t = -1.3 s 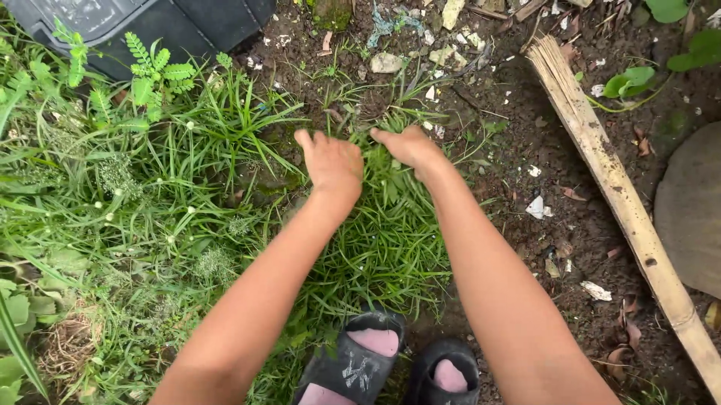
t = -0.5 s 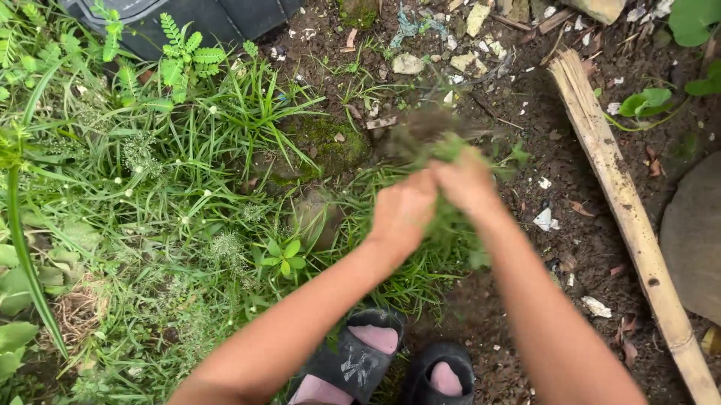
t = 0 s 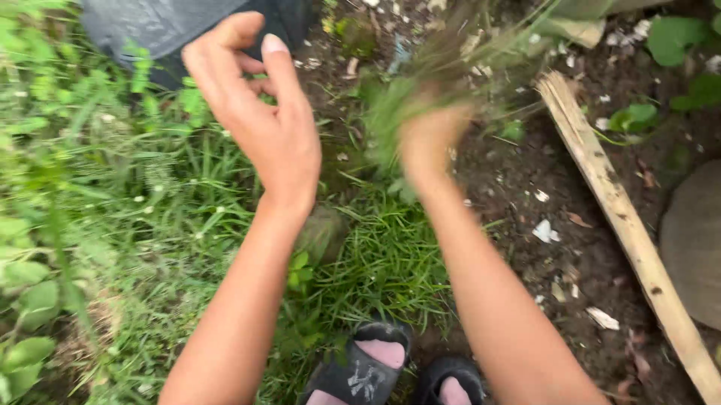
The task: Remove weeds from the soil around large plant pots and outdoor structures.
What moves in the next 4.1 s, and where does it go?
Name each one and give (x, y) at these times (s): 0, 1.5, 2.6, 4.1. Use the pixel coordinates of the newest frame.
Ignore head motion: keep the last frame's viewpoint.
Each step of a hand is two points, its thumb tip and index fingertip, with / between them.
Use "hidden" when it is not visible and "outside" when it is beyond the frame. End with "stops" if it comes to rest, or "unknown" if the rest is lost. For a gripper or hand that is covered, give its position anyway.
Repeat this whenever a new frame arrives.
leafy weed clump with muddy roots: (419, 107) (526, 142) (511, 125) (496, 103)
left hand: (278, 41)/(265, 21) (331, 142)/(327, 124) (360, 101)/(368, 96) (311, 88)/(310, 71)
right hand: (411, 100)/(440, 82) (517, 109)/(550, 106) (499, 85)/(540, 98) (491, 35)/(503, 34)

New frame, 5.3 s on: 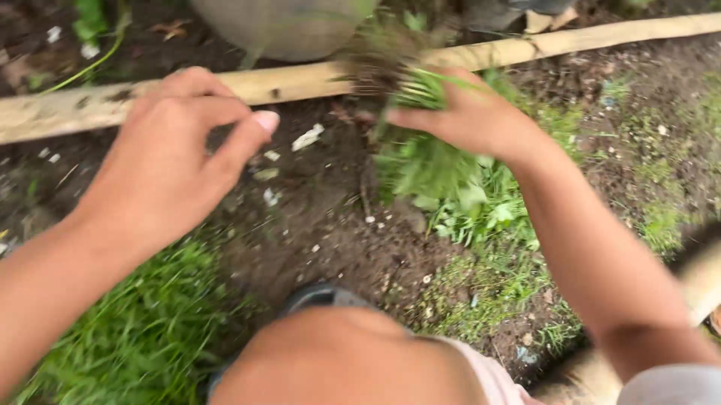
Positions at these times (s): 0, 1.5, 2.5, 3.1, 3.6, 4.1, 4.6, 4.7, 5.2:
bunch of thin grass weeds: hidden hidden (47, 331) (36, 324) outside (58, 277) (85, 271) (87, 270) (139, 220)
left hand: (263, 122)/(246, 126) outside (71, 348)/(61, 345) (69, 356)/(62, 351) (80, 330)/(13, 347) (119, 321)/(97, 325) (115, 319)/(92, 319) (113, 320)/(91, 320) (110, 340)/(95, 336)
right hand: (399, 121)/(427, 57) (76, 245)/(93, 224) (76, 317)/(78, 295) (35, 326)/(53, 303) outside (79, 309)/(87, 261) (101, 274)/(111, 262) (104, 277)/(117, 261) (152, 212)/(165, 195)

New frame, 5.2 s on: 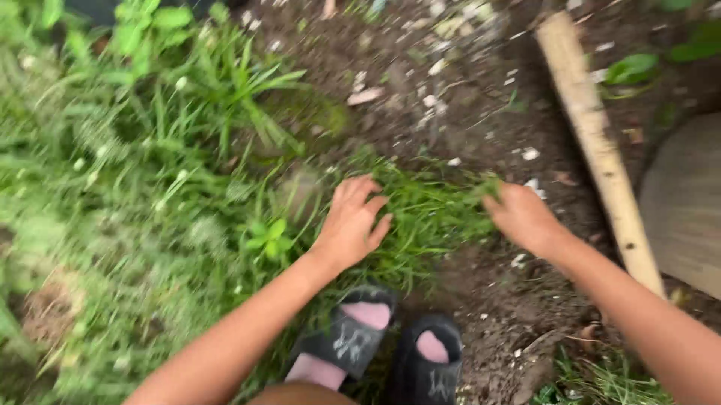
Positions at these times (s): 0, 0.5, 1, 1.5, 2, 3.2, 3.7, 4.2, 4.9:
bunch of thin grass weeds: (482, 197) (477, 129) (371, 154) (375, 165) (464, 113) (463, 179) (475, 129) (444, 187) (474, 185)
left hand: (387, 218)/(383, 202) (352, 180)/(351, 156) (366, 186)/(357, 174) (371, 202)/(366, 194) (382, 186)/(373, 155) (402, 230)/(397, 214) (412, 237)/(409, 201) (424, 249)/(427, 215) (414, 243)/(422, 233)
right hand: (486, 198)/(495, 197) (470, 132)/(477, 142) (351, 162)/(380, 169) (377, 173)/(385, 175) (457, 118)/(458, 121) (473, 194)/(477, 190) (477, 142)/(486, 142) (422, 198)/(448, 179) (474, 192)/(486, 209)

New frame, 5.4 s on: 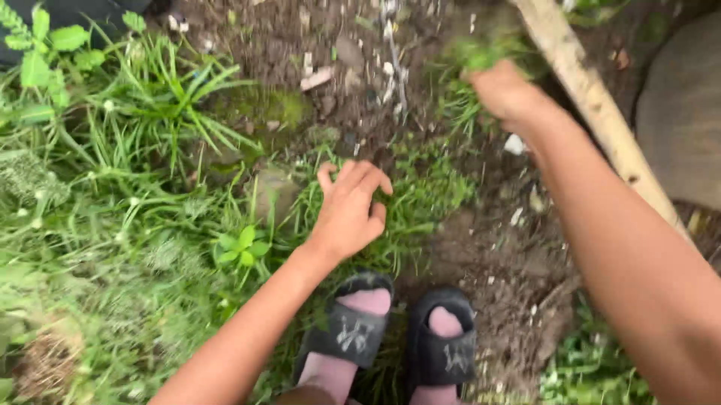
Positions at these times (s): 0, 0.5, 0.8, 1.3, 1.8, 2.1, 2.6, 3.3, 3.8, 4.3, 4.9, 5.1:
bunch of thin grass weeds: (479, 70) (419, 165) (428, 183) (410, 196) (507, 119) (425, 197) (412, 196) (418, 196) (418, 200) (516, 105) (430, 195) (425, 197)
left hand: (372, 207)/(385, 191) (382, 204)/(388, 185) (382, 204)/(388, 187) (387, 186)/(391, 171) (376, 177)/(409, 148) (374, 168)/(378, 169) (358, 193)/(370, 183) (360, 226)/(371, 221) (393, 227)/(395, 222) (366, 210)/(369, 188) (396, 224)/(401, 208) (395, 222)/(401, 208)
right hand: (465, 75)/(475, 83) (433, 177)/(429, 164) (440, 184)/(431, 171) (420, 209)/(410, 199) (489, 136)/(489, 145) (442, 213)/(428, 192) (424, 211)/(415, 189) (399, 201)/(414, 233) (396, 205)/(400, 216) (481, 125)/(501, 127) (446, 212)/(443, 193) (444, 215)/(442, 201)

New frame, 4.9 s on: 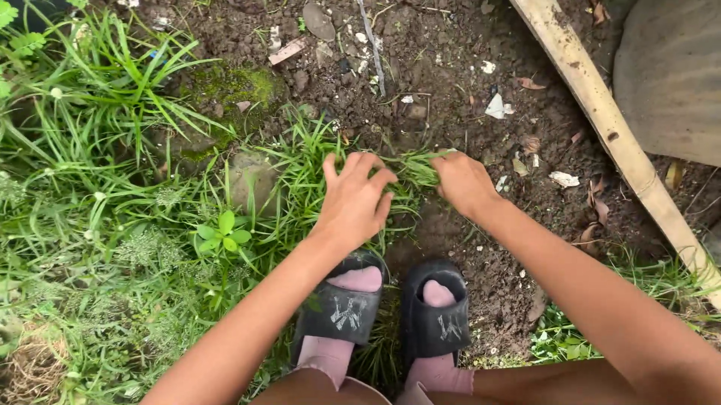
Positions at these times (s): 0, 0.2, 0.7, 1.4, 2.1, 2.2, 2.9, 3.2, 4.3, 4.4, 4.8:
bunch of thin grass weeds: (424, 169) (418, 171) (405, 153) (419, 183) (501, 19) outside (520, 118) (659, 271) hidden hidden hidden
left hand: (387, 197)/(392, 181) (386, 196)/(391, 181) (346, 154)/(349, 138) (311, 128)/(310, 112) (298, 114)/(295, 100) (300, 115)/(296, 98) (415, 153)/(421, 130) (577, 205)/(594, 189) (360, 75)/(348, 65) (278, 99)/(268, 91) (228, 158)/(225, 153)
right hand: (440, 186)/(437, 166) (438, 189)/(436, 174) (400, 172)/(406, 170) (398, 198)/(422, 203) (466, 34)/(460, 12) (421, 65)/(431, 47) (522, 158)/(553, 158) (634, 288)/(632, 298) unknown

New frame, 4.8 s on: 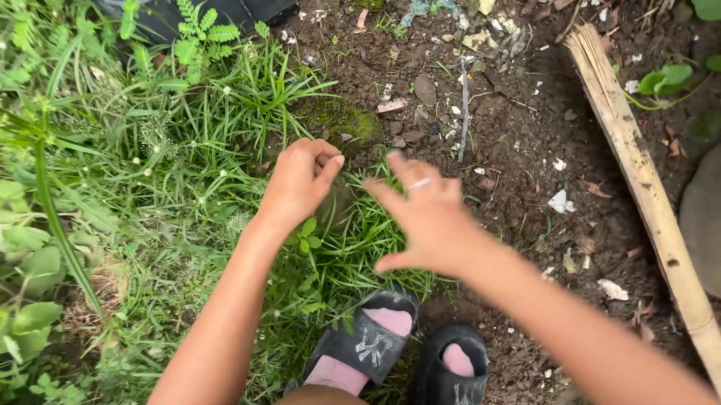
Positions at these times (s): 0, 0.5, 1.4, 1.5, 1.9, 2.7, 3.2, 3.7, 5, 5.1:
left hand: (341, 163)/(337, 160) (302, 271)/(304, 244) (293, 231)/(267, 230) (290, 227)/(259, 209) (331, 224)/(306, 194) outside outside outside outside outside
right hand: (380, 269)/(372, 181) (399, 227)/(387, 214) (380, 220)/(378, 216) (419, 201)/(414, 194) (451, 82)/(446, 78) outside outside outside outside outside

